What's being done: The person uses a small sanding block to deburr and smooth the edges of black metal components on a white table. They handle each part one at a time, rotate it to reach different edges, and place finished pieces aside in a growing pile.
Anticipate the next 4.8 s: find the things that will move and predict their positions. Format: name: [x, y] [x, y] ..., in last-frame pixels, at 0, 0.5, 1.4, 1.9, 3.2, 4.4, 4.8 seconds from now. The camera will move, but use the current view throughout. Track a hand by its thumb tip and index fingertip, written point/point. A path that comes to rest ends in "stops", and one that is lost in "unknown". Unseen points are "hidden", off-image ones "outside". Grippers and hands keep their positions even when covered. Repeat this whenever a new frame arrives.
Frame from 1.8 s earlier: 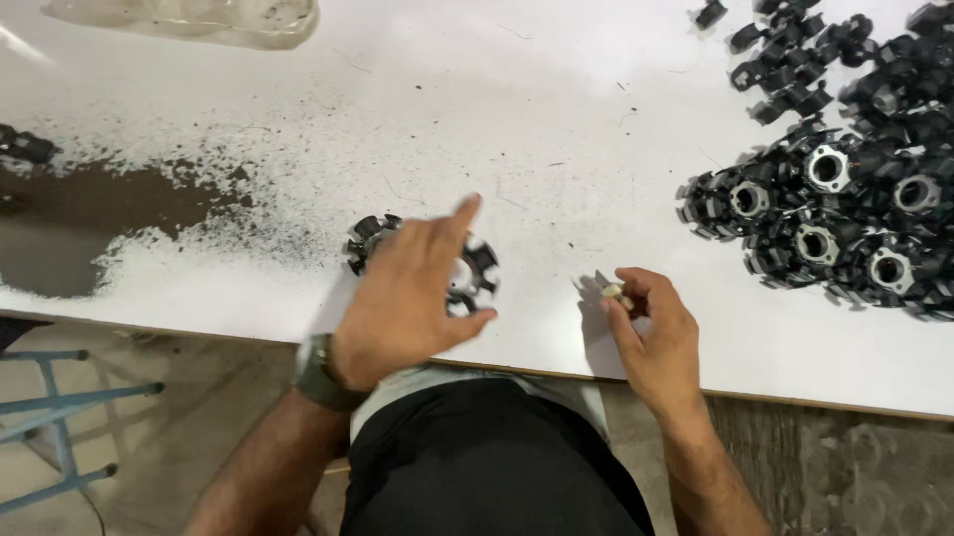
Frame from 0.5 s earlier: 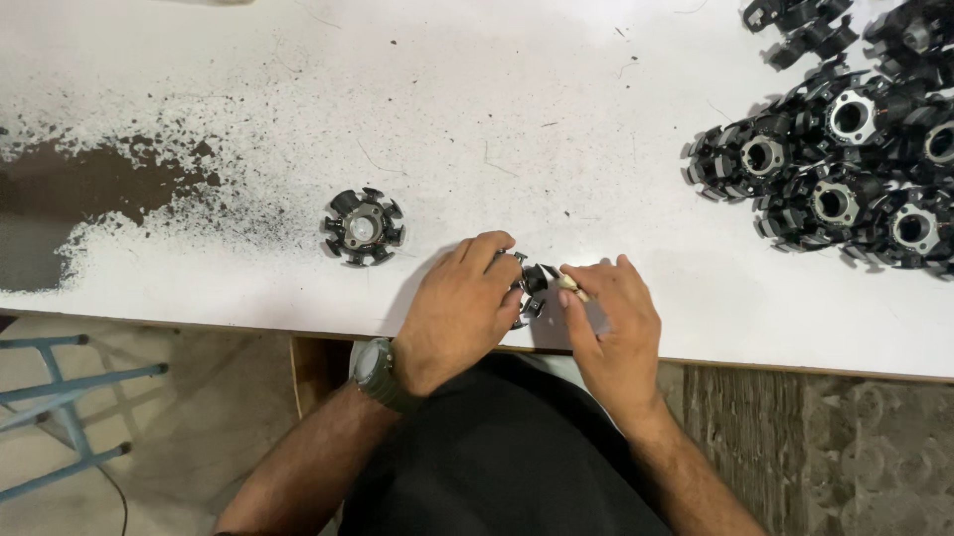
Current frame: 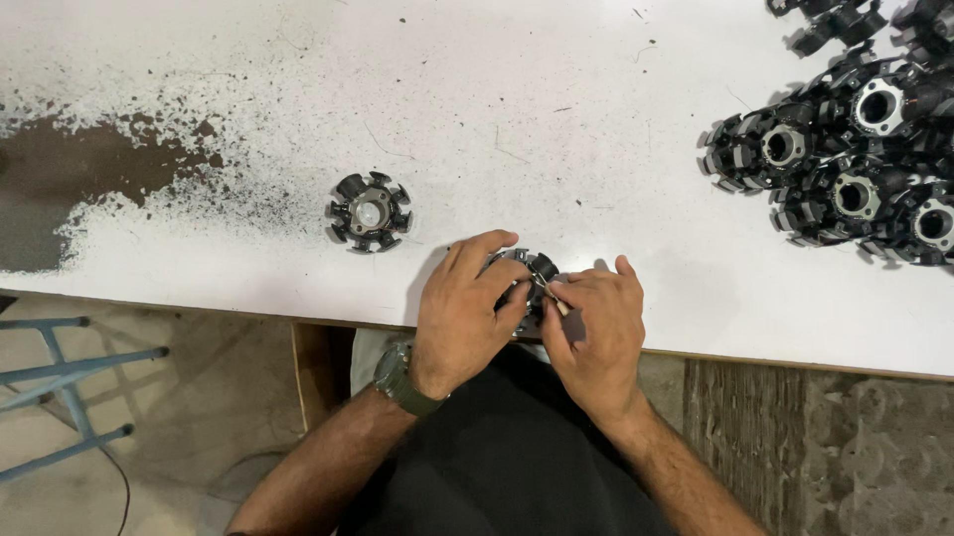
left hand: [522, 290]/[519, 274] [529, 288]/[523, 279] [524, 288]/[517, 283] [520, 286]/[515, 281] [520, 280]/[521, 256] [503, 282]/[501, 271] [506, 287]/[503, 276]
right hand: [548, 302]/[554, 287] [545, 296]/[549, 283] [545, 301]/[545, 291] [547, 299]/[544, 289] [555, 282]/[565, 271] [540, 299]/[546, 286] [536, 301]/[543, 290]

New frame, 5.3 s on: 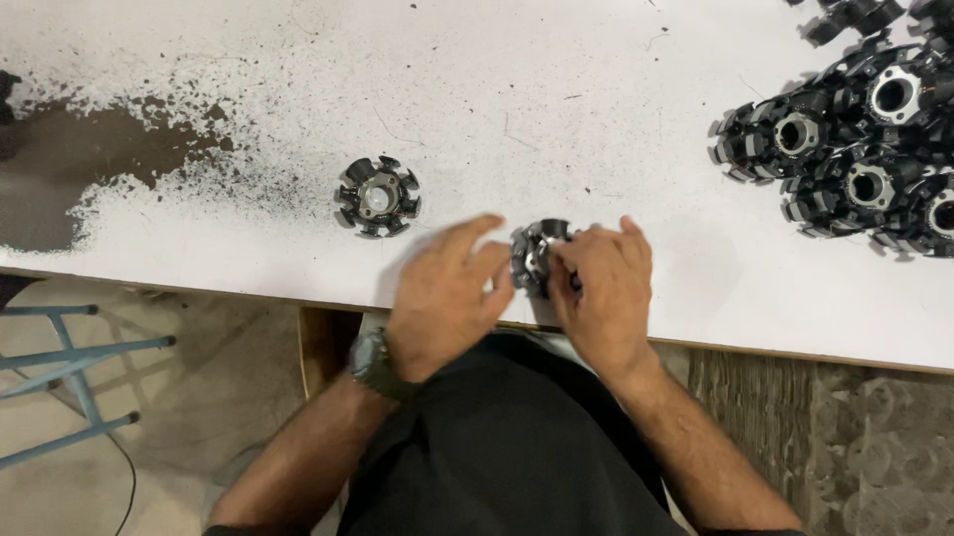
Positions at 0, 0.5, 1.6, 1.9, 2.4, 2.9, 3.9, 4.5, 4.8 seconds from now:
small blade tool with cream taped handle: [570, 282] [586, 271] [529, 265] [533, 265] [526, 269] [540, 262] stops
round black stator with metal hub: [547, 259] [597, 191] stops
round black stator with metal hub: [377, 197] [484, 254] [497, 263] stops
left hand: [506, 263]/[498, 245] [479, 292]/[512, 190] [507, 269]/[503, 256] [500, 259]/[493, 254] [500, 261]/[494, 255] [492, 258]/[479, 232] [483, 255]/[485, 240] [488, 261]/[493, 243] [479, 247]/[475, 233]
right hand: [557, 258]/[559, 246] [580, 278]/[593, 264] [527, 273]/[530, 259] [529, 272]/[532, 259] [523, 273]/[524, 261] [533, 265]/[541, 253] [531, 261]/[534, 247] stops

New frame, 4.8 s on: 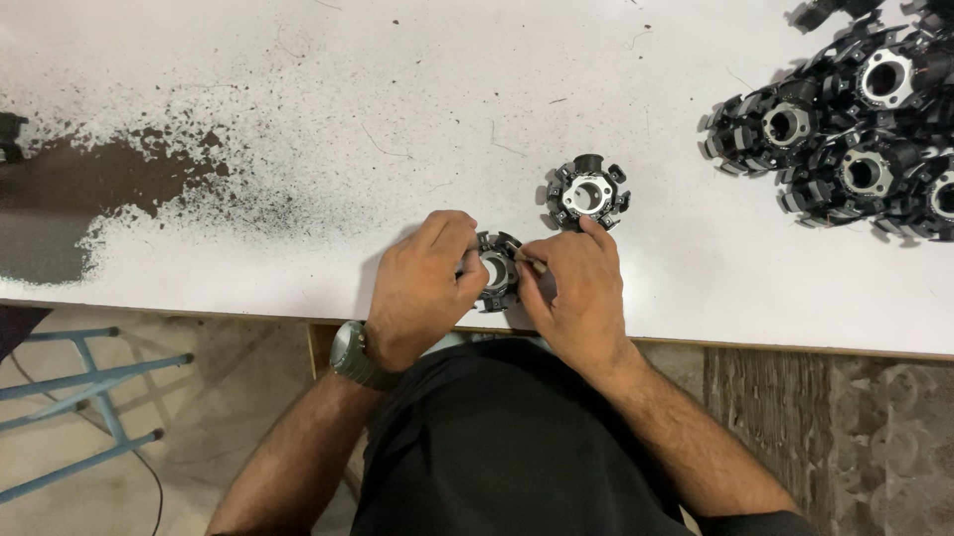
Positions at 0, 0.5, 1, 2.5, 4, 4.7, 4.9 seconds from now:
small blade tool with cream taped handle: [532, 264] [532, 263] [526, 276] [697, 259] [862, 269] outside [381, 80]
round black stator with metal hub: [489, 271] [490, 272] [497, 275] [596, 195] hidden hidden hidden
left hand: [473, 256]/[468, 243] [489, 276]/[491, 261] [483, 260]/[480, 246] [619, 242]/[610, 145] [555, 253]/[543, 189] [394, 62]/[372, 7] [412, 243]/[399, 176]
right hand: [523, 269]/[527, 256] [524, 268]/[526, 256] [518, 281]/[520, 268] [693, 267]/[712, 259] [839, 280]/[848, 271] [482, 30]/outside [369, 143]/[366, 89]

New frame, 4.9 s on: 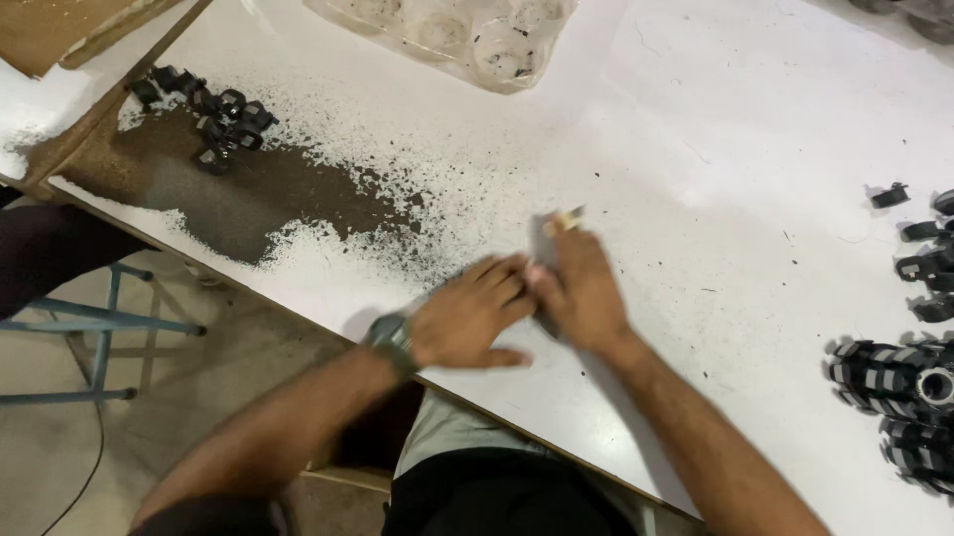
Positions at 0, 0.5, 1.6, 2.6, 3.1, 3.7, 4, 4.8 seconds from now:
small blade tool with cream taped handle: [566, 222] [656, 357] outside [759, 419] [765, 440] [741, 425] [725, 423] [685, 428]
pile of stacked black stators: [903, 402] [903, 402] outside hidden hidden hidden hidden hidden
bunch of small black coils: [215, 113] [215, 113] [215, 113] [215, 113] [239, 131] [501, 238] [606, 314] [623, 308]
small black coil with metal tab: hidden hidden hidden hidden hidden hidden [617, 352] [627, 416]
left hand: [526, 363]/[533, 295] [404, 471]/[402, 408] outside [356, 229]/[330, 186] [254, 53]/[232, 63] [521, 263]/[518, 240] [611, 347]/[619, 316] [627, 422]/[624, 397]
right hand: [533, 266]/[546, 220] [614, 447]/[638, 369] outside [690, 451]/[730, 385] [698, 450]/[726, 401] [694, 463]/[727, 424] [708, 445]/[716, 426] [672, 461]/[683, 436]

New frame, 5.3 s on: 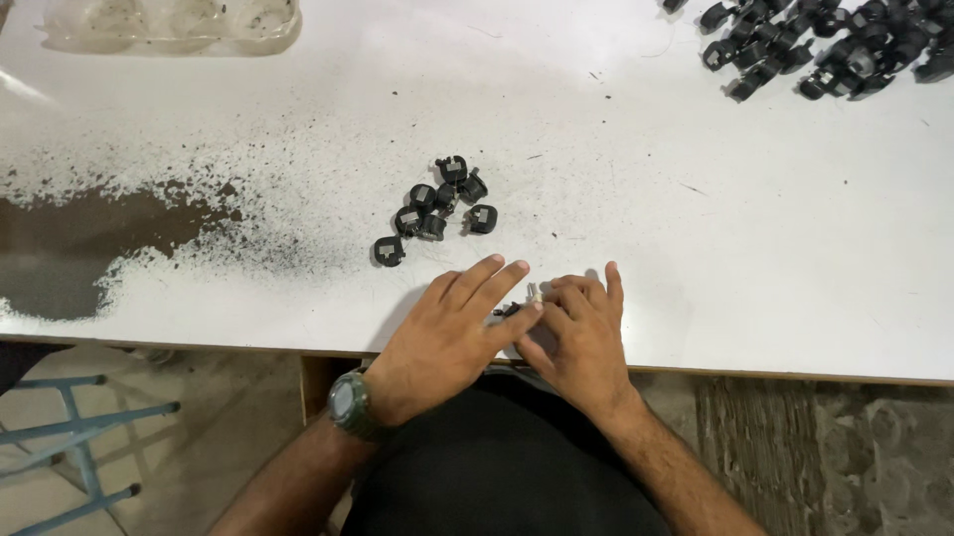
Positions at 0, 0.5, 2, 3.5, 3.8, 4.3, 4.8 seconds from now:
small black coil with metal tab: [510, 311] [510, 318] [507, 319] [502, 327] [503, 323] [509, 326] [542, 291]
left hand: [494, 332]/[525, 304] [492, 337]/[492, 322] [493, 338]/[493, 328] [488, 322]/[488, 316] [482, 333]/[476, 329] [491, 338]/[484, 334] [431, 271]/[417, 259]
right hand: [518, 336]/[533, 308] [523, 338]/[537, 313] [515, 358]/[516, 352] [506, 351]/[515, 320] [512, 346]/[519, 317] [514, 359]/[518, 346] [540, 319]/[543, 310]

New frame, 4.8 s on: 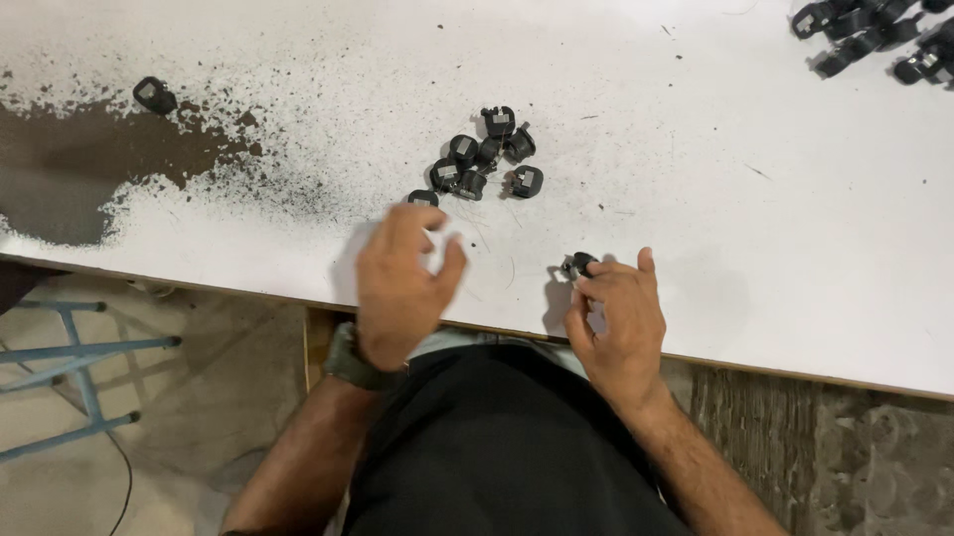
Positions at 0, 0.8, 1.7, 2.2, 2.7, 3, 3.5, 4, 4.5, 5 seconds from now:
small blade tool with cream taped handle: hidden [609, 265] [564, 276] hidden hidden hidden hidden hidden hidden hidden
small black coil with metal tab: [580, 266] [608, 245] stops
small black coil with metal tab: [423, 201] [422, 206] [530, 289] [530, 292] [530, 293] [530, 294] [525, 295] stops
left hand: [461, 233]/[448, 218] [430, 211]/[394, 203] [508, 316]/[509, 307] [517, 319]/[519, 308] [506, 315]/[510, 309] [517, 319]/[520, 312] [501, 316]/[506, 312] [499, 315]/[500, 312] [508, 312]/[509, 304] [505, 311]/[507, 305]
right hand: [570, 296]/[577, 287] [606, 275]/[610, 260] [535, 314]/[553, 292] [540, 330]/[547, 315] [537, 330]/[541, 317] [533, 330]/[537, 317] [529, 331]/[534, 318] [528, 332]/[532, 320] [528, 332]/[532, 319] [526, 333]/[532, 329]

